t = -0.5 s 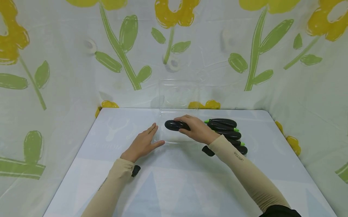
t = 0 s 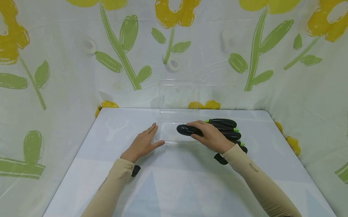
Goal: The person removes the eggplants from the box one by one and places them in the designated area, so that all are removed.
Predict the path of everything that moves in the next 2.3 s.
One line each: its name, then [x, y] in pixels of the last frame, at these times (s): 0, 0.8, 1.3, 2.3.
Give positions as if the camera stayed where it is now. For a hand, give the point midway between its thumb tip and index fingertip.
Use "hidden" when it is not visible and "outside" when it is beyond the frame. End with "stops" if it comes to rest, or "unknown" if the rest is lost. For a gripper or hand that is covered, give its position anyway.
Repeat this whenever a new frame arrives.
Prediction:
dark purple toy eggplant: [190, 130] [210, 135] [218, 145] [223, 155]
right hand: [188, 132] [208, 137] [217, 146] [222, 156]

